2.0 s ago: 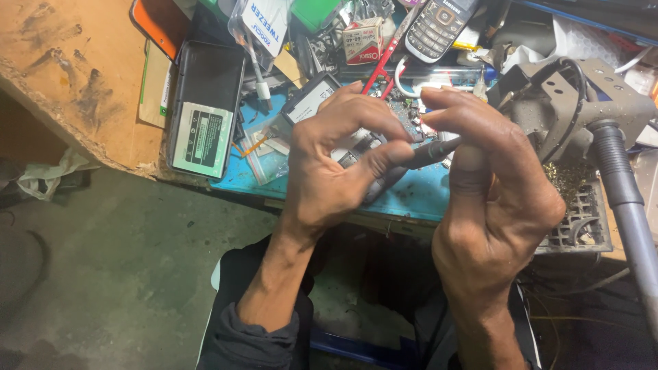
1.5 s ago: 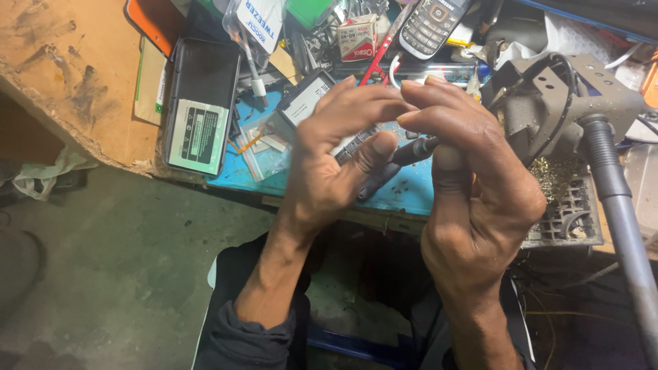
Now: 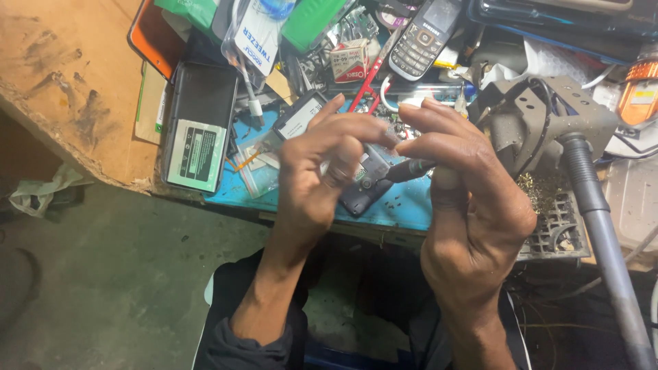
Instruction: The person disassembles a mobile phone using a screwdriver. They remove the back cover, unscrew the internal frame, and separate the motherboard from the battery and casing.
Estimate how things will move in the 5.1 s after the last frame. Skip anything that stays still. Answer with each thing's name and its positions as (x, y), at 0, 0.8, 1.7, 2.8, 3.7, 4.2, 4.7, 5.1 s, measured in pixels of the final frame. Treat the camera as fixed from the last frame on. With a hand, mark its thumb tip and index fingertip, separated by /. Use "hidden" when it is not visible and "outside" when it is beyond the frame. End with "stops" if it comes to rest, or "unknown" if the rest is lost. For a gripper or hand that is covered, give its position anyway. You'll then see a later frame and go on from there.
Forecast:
dark precision screwdriver with silver cap: (419, 168) (413, 171) (415, 171) (434, 163) (421, 165) (417, 168) stops
left hand: (362, 149)/(394, 155) (367, 156)/(391, 157) (372, 158)/(397, 153) (367, 127)/(376, 156) (412, 181)/(410, 157) (404, 181)/(408, 157) (398, 170)/(402, 147) (411, 191)/(401, 159)
right hand: (434, 154)/(406, 147) (429, 159)/(400, 155) (431, 154)/(400, 155) (404, 166)/(435, 127) (430, 158)/(413, 137) (425, 161)/(404, 145) (427, 160)/(400, 150) (424, 159)/(399, 149)

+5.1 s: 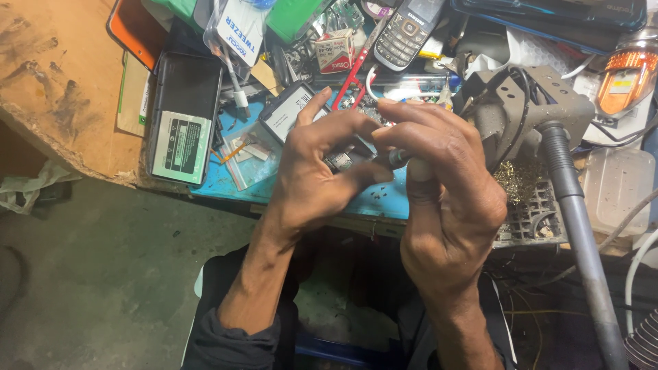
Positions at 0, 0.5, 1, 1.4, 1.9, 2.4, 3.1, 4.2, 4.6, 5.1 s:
dark precision screwdriver with silver cap: (399, 157) (399, 157) (396, 159) (398, 158) (399, 156) (404, 154) (437, 153) (446, 150) (447, 150) (498, 147)
left hand: (398, 179)/(389, 148) (389, 169)/(392, 141) (399, 189)/(392, 131) (391, 172)/(391, 146) (396, 179)/(388, 142) (381, 162)/(381, 135) (358, 119)/(368, 130) (367, 168)/(365, 128) (362, 162)/(354, 127) (364, 157)/(350, 102)
right hand: (408, 146)/(384, 135) (409, 148)/(385, 137) (407, 148)/(380, 136) (410, 150)/(383, 136) (411, 150)/(385, 136) (387, 161)/(399, 124) (400, 153)/(448, 119) (409, 152)/(459, 112) (408, 149)/(461, 107) (464, 142)/(527, 103)

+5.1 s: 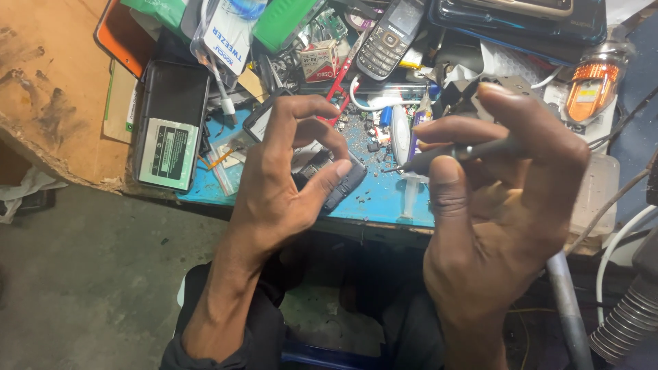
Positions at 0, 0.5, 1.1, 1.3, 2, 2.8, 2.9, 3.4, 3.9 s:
dark precision screwdriver with silver cap: (469, 153) (496, 153) (496, 153) (496, 154) (422, 144) (368, 180) (369, 180) (408, 175) (423, 177)
black plastic phone inner frame: (308, 154) (308, 154) (308, 154) (308, 154) (308, 154) (306, 149) (305, 147) (306, 138) (302, 122)
left hand: (348, 163)/(332, 110) (386, 203)/(391, 139) (382, 203)/(402, 140) (379, 201)/(400, 138) (265, 117)/(262, 114) (255, 125)/(248, 107) (257, 125)/(248, 104) (252, 110)/(223, 94) (229, 99)/(197, 96)
right hand: (438, 148)/(493, 112) (460, 159)/(526, 121) (461, 160)/(533, 124) (461, 161)/(529, 125) (411, 148)/(406, 124) (343, 197)/(352, 154) (343, 196)/(355, 153) (380, 169)/(384, 136) (378, 157)/(378, 155)

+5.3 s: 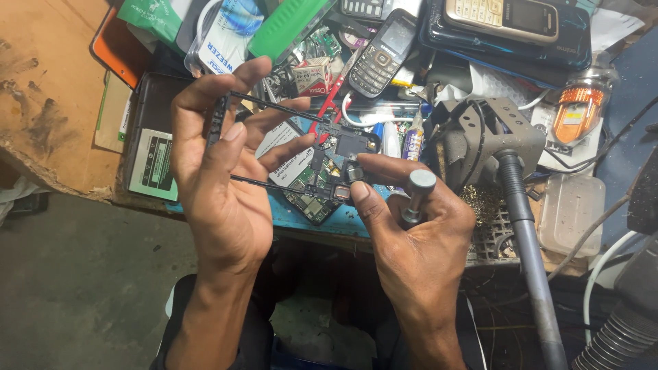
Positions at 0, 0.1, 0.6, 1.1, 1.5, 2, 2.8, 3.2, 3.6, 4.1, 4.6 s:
dark precision screwdriver with silver cap: (416, 199) (422, 199) (419, 198) (383, 216) (379, 215) (379, 219) (386, 219) (435, 201) (394, 204) (390, 207) (385, 208)
black plastic phone inner frame: (293, 147) (296, 145) (282, 140) (269, 139) (269, 138) (274, 134) (280, 136) (269, 142) (270, 137) (277, 136) (277, 134)
left hand: (239, 131)/(232, 85) (239, 137)/(230, 81) (191, 187)/(294, 83) (174, 151)/(293, 87) (183, 148)/(301, 93) (188, 151)/(303, 93) (187, 146)/(313, 98) (167, 154)/(271, 73) (160, 160)/(277, 79) (170, 164)/(288, 84) (176, 172)/(303, 96)
right hand: (354, 186)/(363, 161) (358, 183)/(364, 163) (350, 191)/(359, 181) (325, 211)/(331, 200) (325, 216)/(324, 197) (322, 216)/(324, 199) (332, 215)/(329, 197) (368, 195)/(385, 189) (336, 214)/(353, 192) (333, 213)/(345, 198) (323, 210)/(323, 190)

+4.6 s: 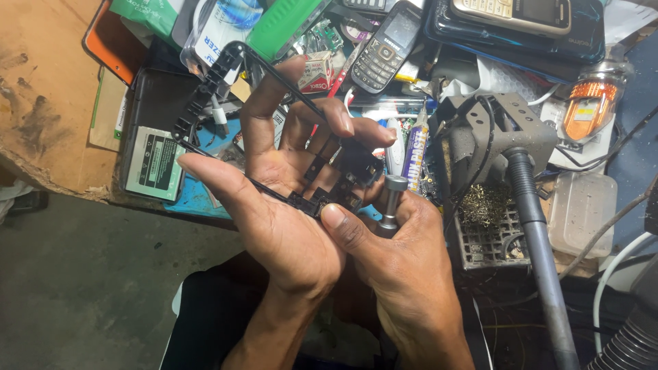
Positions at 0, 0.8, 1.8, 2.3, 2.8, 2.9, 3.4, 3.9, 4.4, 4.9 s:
dark precision screwdriver with silver cap: (391, 208) (448, 201) (445, 202) (450, 208) (446, 203) (446, 203) (448, 201) (446, 202) (435, 205) (427, 202)
black plastic phone inner frame: (280, 132) (347, 104) (343, 105) (347, 110) (336, 99) (337, 99) (341, 111) (337, 116) (310, 106) (323, 96)
left hand: (174, 172)/(307, 91) (379, 169)/(379, 147) (371, 183)/(368, 149) (380, 189)/(377, 159) (367, 170)/(359, 131) (369, 171)/(362, 133) (334, 136)/(328, 92) (305, 119)/(293, 72) (243, 100)/(262, 76) (296, 110)/(287, 83)
right hand: (326, 210)/(327, 188) (394, 183)/(401, 170) (389, 184)/(390, 177) (390, 185)/(401, 179) (389, 185)/(394, 165) (387, 183)/(392, 165) (389, 184)/(398, 168) (390, 182)/(397, 163) (420, 167)/(388, 162) (392, 182)/(371, 176)

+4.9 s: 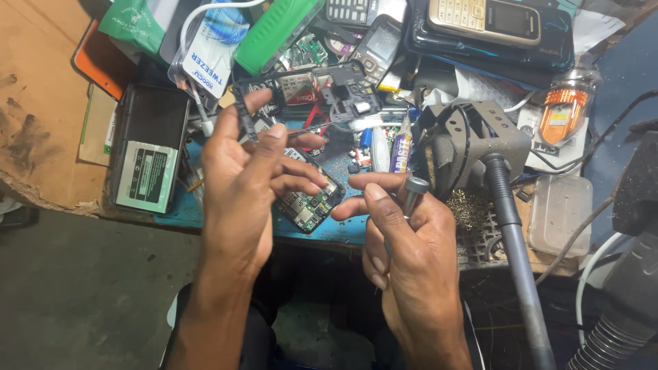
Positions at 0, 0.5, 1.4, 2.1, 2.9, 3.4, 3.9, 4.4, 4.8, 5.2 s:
dark precision screwdriver with silver cap: (408, 206) (408, 205) (370, 204) (350, 214) (379, 211) (325, 229) (328, 226) (374, 227) (380, 228) (374, 215)
opened smartphone with white label and green motherboard: (293, 180) (293, 180) (293, 180) (293, 180) (293, 180) (293, 180) (266, 177) (268, 202) (278, 271) (295, 239)
black plastic phone inner frame: (306, 105) (312, 102) (240, 135) (142, 171) (152, 174) (137, 181) stops
left hand: (279, 120)/(271, 93) (299, 125)/(287, 97) (264, 186)/(261, 169) (180, 207)/(199, 216) (201, 223)/(237, 256) (234, 147)/(208, 118) (227, 134)/(214, 107) (199, 178)/(189, 156) (279, 221)/(277, 200) (285, 205)/(275, 181)
right hand: (374, 187)/(354, 182) (371, 191)/(352, 181) (325, 187)/(321, 162) (306, 204)/(299, 183) (340, 195)/(326, 182) (290, 235)/(319, 177) (297, 231)/(321, 174) (319, 210)/(342, 163) (326, 207)/(328, 188) (348, 199)/(341, 171)

